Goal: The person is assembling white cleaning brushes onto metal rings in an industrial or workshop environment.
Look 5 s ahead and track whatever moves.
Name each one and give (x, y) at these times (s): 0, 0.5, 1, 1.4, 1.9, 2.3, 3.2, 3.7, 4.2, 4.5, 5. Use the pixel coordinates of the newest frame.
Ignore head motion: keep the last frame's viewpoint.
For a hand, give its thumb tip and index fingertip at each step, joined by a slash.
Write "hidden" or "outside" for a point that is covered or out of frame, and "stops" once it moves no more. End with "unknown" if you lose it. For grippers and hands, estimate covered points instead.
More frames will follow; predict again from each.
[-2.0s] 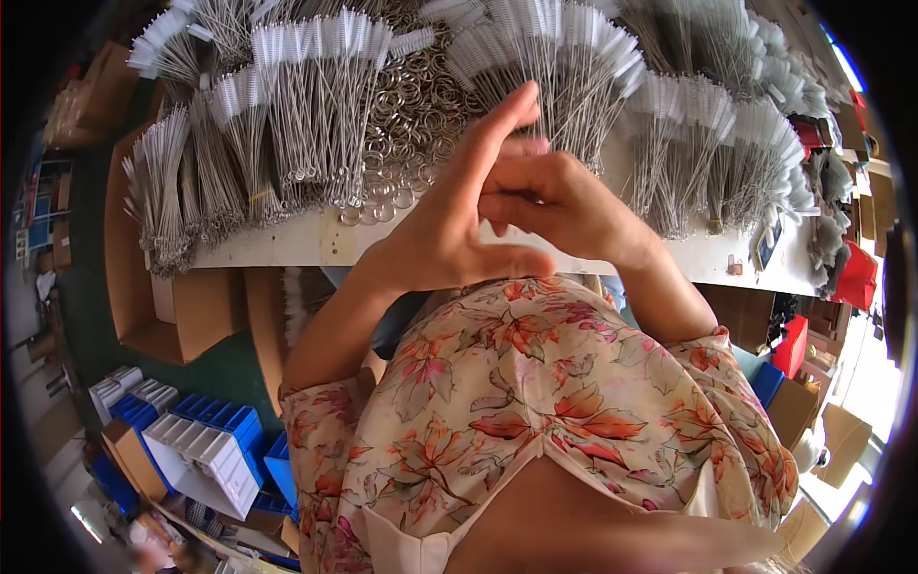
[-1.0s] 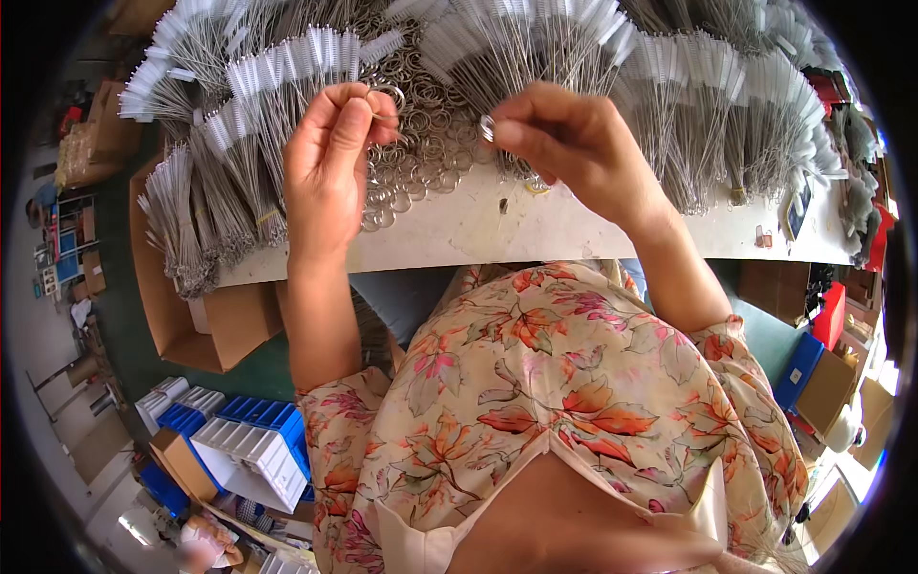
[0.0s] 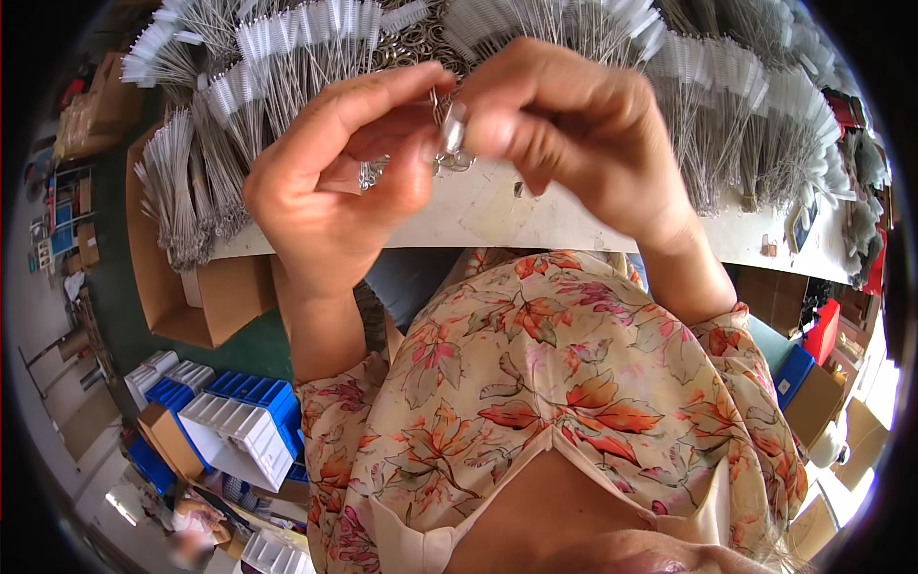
bunch of white wire brushes: (456, 132) (545, 148) (555, 164) (452, 108) (454, 141) (580, 193) (533, 211) stops
metal split ring: (436, 109) (431, 84) (426, 85) (430, 98) (441, 105) (437, 146) (430, 234) stops
second bunch of white wire brushes: hidden hidden hidden hidden hidden hidden outside (672, 90) (814, 119) (797, 128) outside
left hand: (435, 135)/(427, 69) (404, 107)/(407, 46) (406, 110)/(411, 52) (411, 124)/(429, 70) (416, 129)/(433, 80) (340, 66)/(325, 69) (193, 73)/(196, 72) (188, 161)/(192, 168) (149, 157)/(151, 147) (190, 120)/(208, 108) (574, 43)/(586, 8)
right hand: (480, 129)/(466, 126) (470, 48)/(450, 86) (457, 82)/(446, 102) (465, 124)/(452, 113) (465, 141)/(458, 139) (469, 203)/(444, 193) (630, 1)/(622, 6) (692, 103)/(694, 101) (830, 122)/(822, 108) (807, 132)/(809, 137) (721, 0)/outside

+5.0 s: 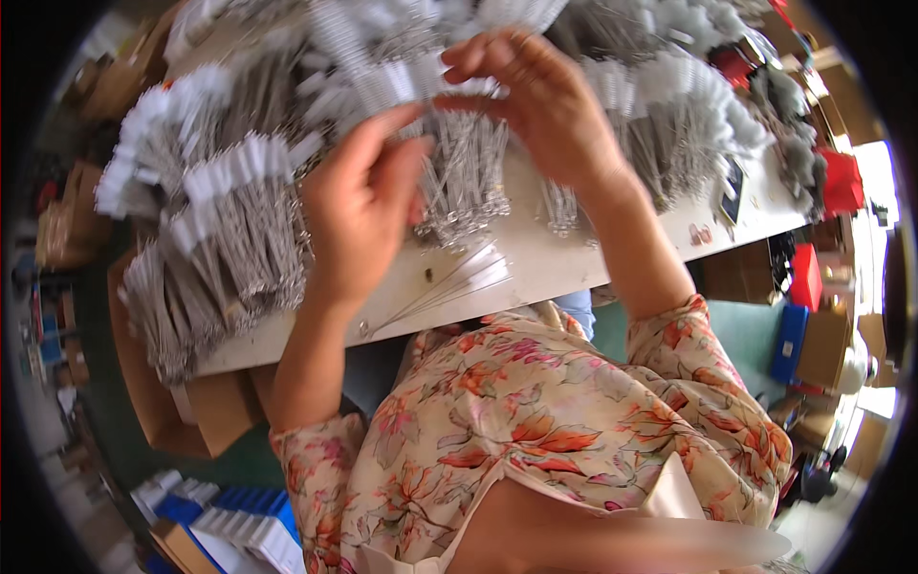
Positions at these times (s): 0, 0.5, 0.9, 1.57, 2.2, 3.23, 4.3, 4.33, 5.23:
bunch of white wire brushes: (445, 288) (445, 288) (445, 288) (452, 281) (372, 290) (397, 273) (372, 278) (373, 278) (330, 277)
metal split ring: (363, 329) hidden hidden (361, 328) (336, 304) (316, 278) (290, 273) (291, 269) (266, 311)
second bunch of white wire brushes: (409, 89) (437, 283) (376, 271) (648, 252) (384, 306) (348, 242) (344, 270) (345, 268) (312, 295)
left hand: (405, 151)/(407, 116) (435, 224)/(435, 202) (435, 335)/(396, 165) (359, 328)/(349, 323) (334, 302)/(346, 286) (319, 274)/(303, 214) (289, 275)/(276, 214) (287, 276)/(273, 213) (275, 282)/(269, 255)
right hand: (497, 50)/(465, 54) (448, 124)/(415, 133) (383, 262)/(380, 271) (554, 262)/(551, 257) (384, 305)/(384, 310) (355, 248)/(358, 233) (336, 245)/(317, 230) (334, 250)/(315, 235) (317, 270)/(311, 258)

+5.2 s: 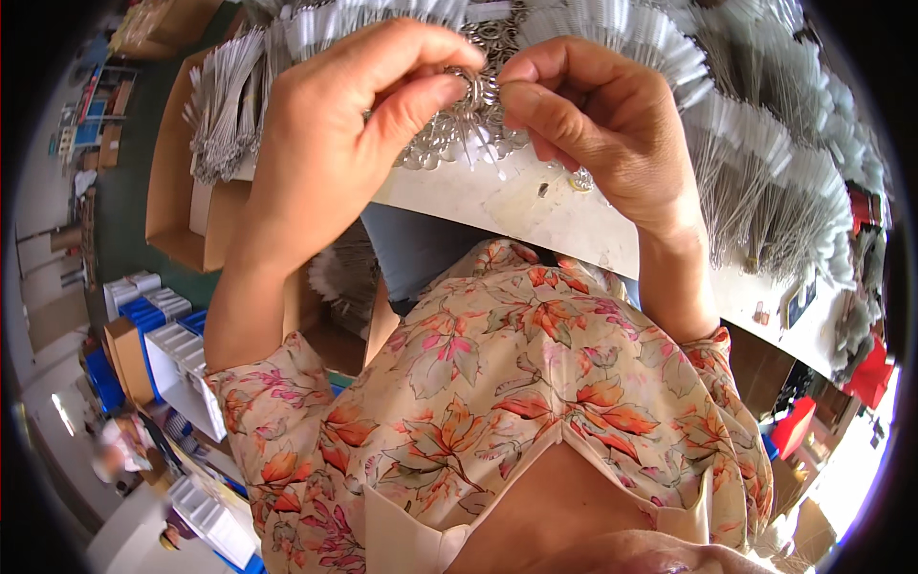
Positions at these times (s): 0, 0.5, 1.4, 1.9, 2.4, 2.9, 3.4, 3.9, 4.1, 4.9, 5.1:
bunch of white wire brushes: (473, 126) (375, 203) (325, 279) hidden hidden hidden hidden hidden hidden hidden hidden
metal split ring: (462, 83) (331, 148) hidden hidden hidden hidden hidden hidden hidden hidden hidden
second bunch of white wire brushes: (485, 118) (376, 196) (325, 279) hidden hidden hidden hidden hidden hidden hidden hidden
left hand: (458, 76)/(464, 50) (305, 151)/(333, 135) (367, 256)/(363, 253) (323, 213)/(341, 199) outside outside outside outside outside outside outside
right hand: (515, 94)/(501, 84) (381, 168)/(378, 153) (463, 197)/(463, 196) (482, 179)/(483, 180) (688, 120)/(679, 122) outside outside (698, 41)/(701, 39) (699, 50)/(704, 48) (823, 114)/(825, 109) (821, 98)/(821, 95)

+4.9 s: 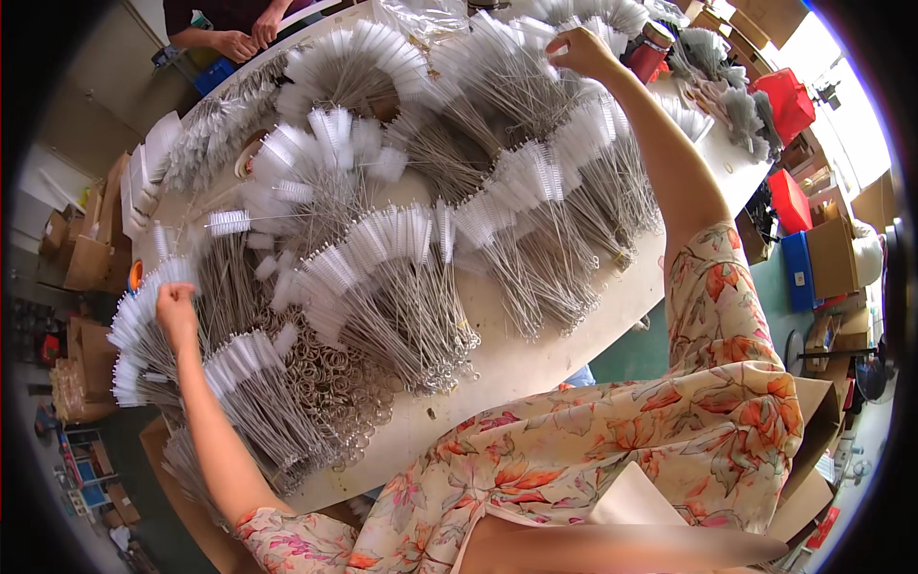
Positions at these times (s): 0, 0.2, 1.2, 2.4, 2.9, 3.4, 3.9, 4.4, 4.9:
third bunch of white wire brushes: (162, 261) (111, 252) (284, 323) (571, 309) (400, 364) (425, 394) (464, 375) (354, 417) (368, 417)
metal split ring: hidden hidden hidden hidden (326, 373) (356, 414) (354, 439) (349, 439) (357, 445)
left hand: (181, 284)/(181, 285) (132, 277)/(135, 270) (322, 337)/(313, 330) (370, 384)/(362, 372) (319, 377)/(324, 372) (349, 411)/(342, 402) (355, 449)/(340, 432) (348, 447)/(326, 434) (352, 452)/(342, 435)
right hand: (553, 54)/(550, 46) (537, 43)/(536, 38) (332, 345)/(298, 311) (476, 390)/(479, 383) (401, 386)/(398, 382) (373, 435)/(365, 427) (381, 454)/(374, 451) (354, 448)/(352, 447) (362, 444)/(366, 435)

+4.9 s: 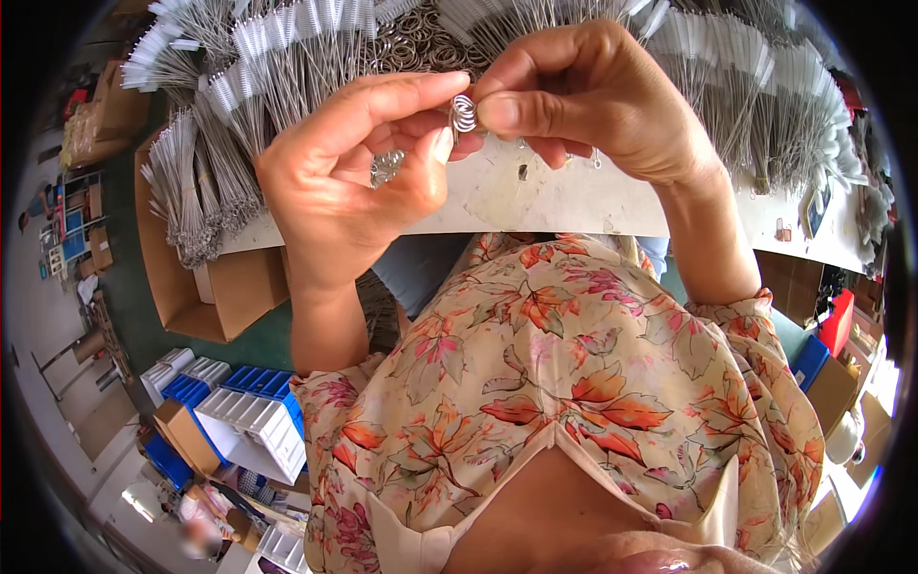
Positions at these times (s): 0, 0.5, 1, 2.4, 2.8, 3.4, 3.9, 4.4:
third bunch of white wire brushes: (470, 113) (470, 94) (465, 84) (581, 178) (548, 189) stops
metal split ring: (458, 118) (402, 97) (450, 100) (456, 214) stops
fourth bunch of white wire brushes: hidden hidden hidden hidden hidden outside (735, 86) (699, 56)
left hand: (441, 125)/(453, 79) (390, 116)/(389, 47) (441, 121)/(439, 65) (316, 56)/(300, 72) (305, 60)/(296, 72) (300, 83)/(300, 86) (200, 156)/(197, 169) (194, 170)/(192, 185)
right hand: (478, 109)/(479, 114) (486, 101)/(473, 105) (483, 97)/(461, 95) (483, 210)/(481, 195) outside outside (744, 90)/(738, 88) (697, 82)/(699, 79)

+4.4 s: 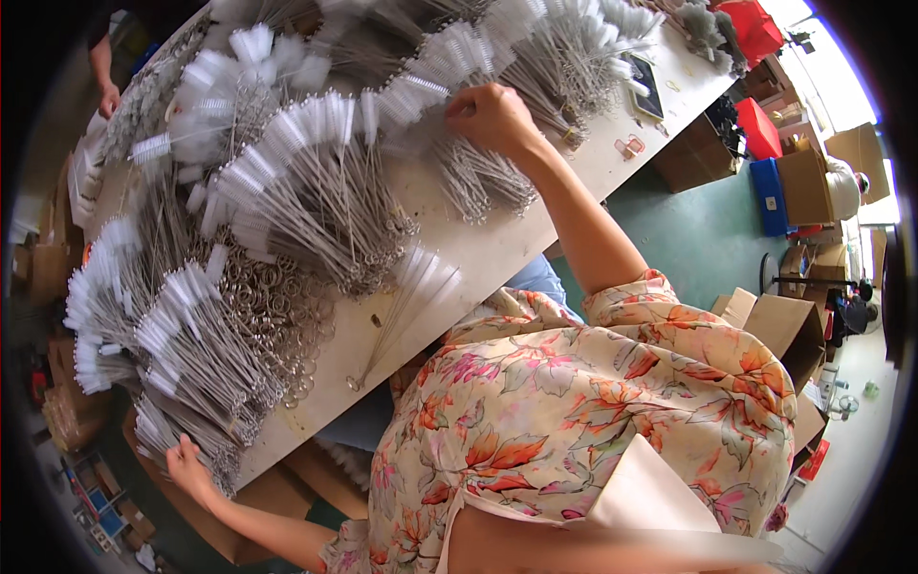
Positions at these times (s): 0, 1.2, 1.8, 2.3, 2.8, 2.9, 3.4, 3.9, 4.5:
third bunch of white wire brushes: (402, 316) (402, 316) (402, 316) (402, 316) (402, 316) (402, 316) (402, 316) (405, 303) (340, 345)
metal split ring: (353, 383) (353, 383) (353, 383) (353, 383) (353, 383) (353, 383) (349, 380) (345, 377) (293, 384)
fourth bunch of white wire brushes: (438, 98) (617, 45) (519, 65) (213, 252) (317, 243) (310, 314) (408, 339) (480, 268) (377, 362)
left hand: (178, 434)/(184, 445) (197, 404)/(202, 390) (217, 391)/(225, 373) (279, 212)/(268, 200) (306, 315)/(179, 293) (357, 358)/(197, 247) (414, 363)/(384, 341) (349, 373)/(342, 382) (302, 380)/(290, 357)
right hand: (450, 121)/(454, 114) (617, 38)/(620, 50) outside (257, 235)/(222, 210) (322, 234)/(324, 251) (321, 310)/(320, 312) (411, 333)/(422, 338) (428, 332)/(418, 328) (339, 364)/(344, 368)

